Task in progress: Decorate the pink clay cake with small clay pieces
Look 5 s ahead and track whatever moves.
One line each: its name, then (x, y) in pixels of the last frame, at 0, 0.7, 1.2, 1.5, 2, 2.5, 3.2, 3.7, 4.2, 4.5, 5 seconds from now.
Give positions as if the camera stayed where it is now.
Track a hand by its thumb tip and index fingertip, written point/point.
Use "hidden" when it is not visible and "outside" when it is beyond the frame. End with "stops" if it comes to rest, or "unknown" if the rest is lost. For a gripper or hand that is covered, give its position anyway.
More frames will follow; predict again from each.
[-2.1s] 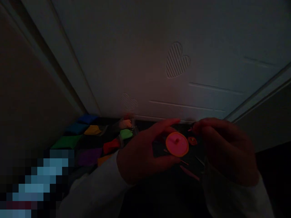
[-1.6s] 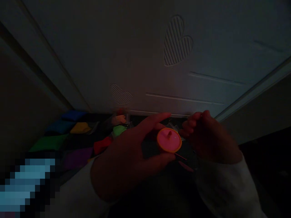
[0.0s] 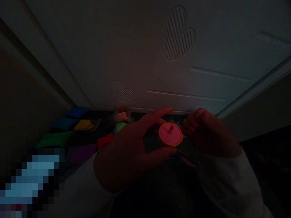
pink clay cake with orange rim and candle: (170, 134) (170, 135) (169, 134) (166, 134) (167, 134) (169, 135) (174, 150) (176, 151) (174, 148) stops
left hand: (173, 148)/(171, 110) (176, 149)/(172, 110) (173, 146)/(170, 111) (170, 148)/(169, 112) (170, 150)/(169, 112) (171, 149)/(171, 114) (176, 168)/(176, 130) (182, 161)/(180, 138) (180, 163)/(178, 138) (178, 162)/(177, 137) (177, 159)/(178, 136)
right hand: (201, 114)/(198, 122) (205, 118)/(200, 122) (166, 177)/(164, 172) (167, 177)/(164, 168) (168, 177)/(167, 174) (173, 171)/(169, 168) (210, 152)/(202, 143) (196, 163)/(190, 156) (195, 157)/(186, 151) (194, 158)/(188, 153) (195, 156)/(189, 151)

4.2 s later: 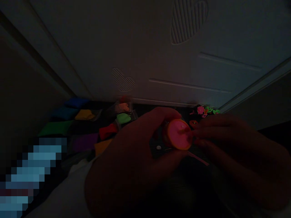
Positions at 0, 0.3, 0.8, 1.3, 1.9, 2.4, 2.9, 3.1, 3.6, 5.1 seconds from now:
pink clay cake with orange rim and candle: (179, 134) (179, 134) (178, 134) (180, 135) (182, 133) (183, 133) (169, 119) (172, 122) (176, 125) (195, 148)
left hand: (185, 150)/(184, 124) (182, 148)/(182, 124) (182, 146)/(183, 123) (182, 146)/(182, 123) (182, 142)/(184, 121) (186, 144)/(185, 122) (177, 130)/(170, 111) (177, 133)/(171, 112) (182, 139)/(176, 115) (193, 157)/(199, 136)
right hand: (202, 144)/(192, 137) (200, 145)/(194, 139) (202, 143)/(195, 138) (195, 145)/(189, 136) (192, 141)/(188, 134) (199, 144)/(194, 132) (202, 148)/(200, 144) (197, 181)/(194, 176) (189, 189)/(184, 185) (205, 158)/(204, 154)

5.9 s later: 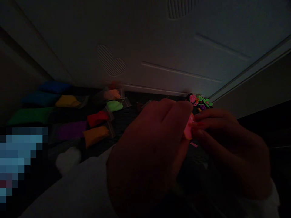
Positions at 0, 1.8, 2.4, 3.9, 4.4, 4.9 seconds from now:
pink clay cake with orange rim and candle: (189, 127) (171, 145) (157, 154) stops
left hand: (187, 134)/(192, 117) (172, 158)/(175, 137) (154, 165)/(158, 143) (157, 133)/(156, 132) (156, 133)/(155, 133) (157, 135)/(156, 136)

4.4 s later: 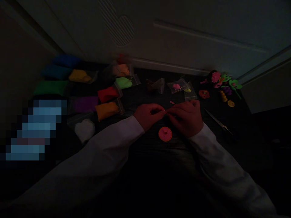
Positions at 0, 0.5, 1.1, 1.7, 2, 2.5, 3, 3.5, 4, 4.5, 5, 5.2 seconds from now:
right hand: (169, 115)/(167, 112) (169, 115)/(168, 114) (173, 115)/(173, 115) (178, 112)/(180, 105) (180, 109)/(180, 105) (191, 108)/(189, 109) (199, 99)/(192, 108) (202, 101)/(195, 107) (206, 100)/(198, 109) (207, 97)/(199, 107) (203, 98)/(195, 106) (204, 95)/(196, 107)

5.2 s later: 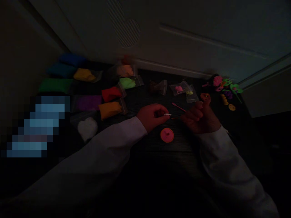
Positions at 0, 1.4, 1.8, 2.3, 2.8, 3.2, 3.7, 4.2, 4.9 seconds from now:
small white clay lump: (167, 114) (163, 110) (163, 110) (162, 112) (164, 109) stops
left hand: (169, 117)/(168, 114) (164, 113)/(166, 107) (164, 113)/(166, 107) (168, 115)/(161, 115) (165, 112)/(168, 104) (166, 113)/(168, 106) (169, 113)/(166, 112) (167, 113)/(170, 104) (169, 114)/(170, 107)
right hand: (207, 98)/(199, 109) (191, 103)/(190, 110) (192, 103)/(189, 108) stops

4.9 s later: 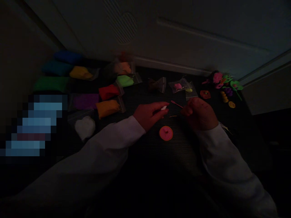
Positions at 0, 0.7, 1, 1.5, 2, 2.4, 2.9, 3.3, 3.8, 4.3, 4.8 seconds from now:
left hand: (168, 112)/(169, 105) (166, 114)/(167, 106) (165, 115)/(163, 111) (167, 115)/(166, 107) (173, 116)/(171, 110) (169, 112)/(170, 107) (169, 112)/(170, 106) (169, 113)/(170, 105) (169, 113)/(170, 104) (169, 113)/(171, 104) (167, 143)/(170, 123)
right hand: (193, 100)/(190, 105) (192, 100)/(190, 106) (191, 99)/(189, 107) (187, 100)/(184, 108) (171, 110)/(172, 114) (175, 108)/(171, 117) (175, 115)/(167, 111) (175, 115)/(168, 112) (175, 115)/(168, 112) (175, 113)/(174, 111) (183, 109)/(182, 108)

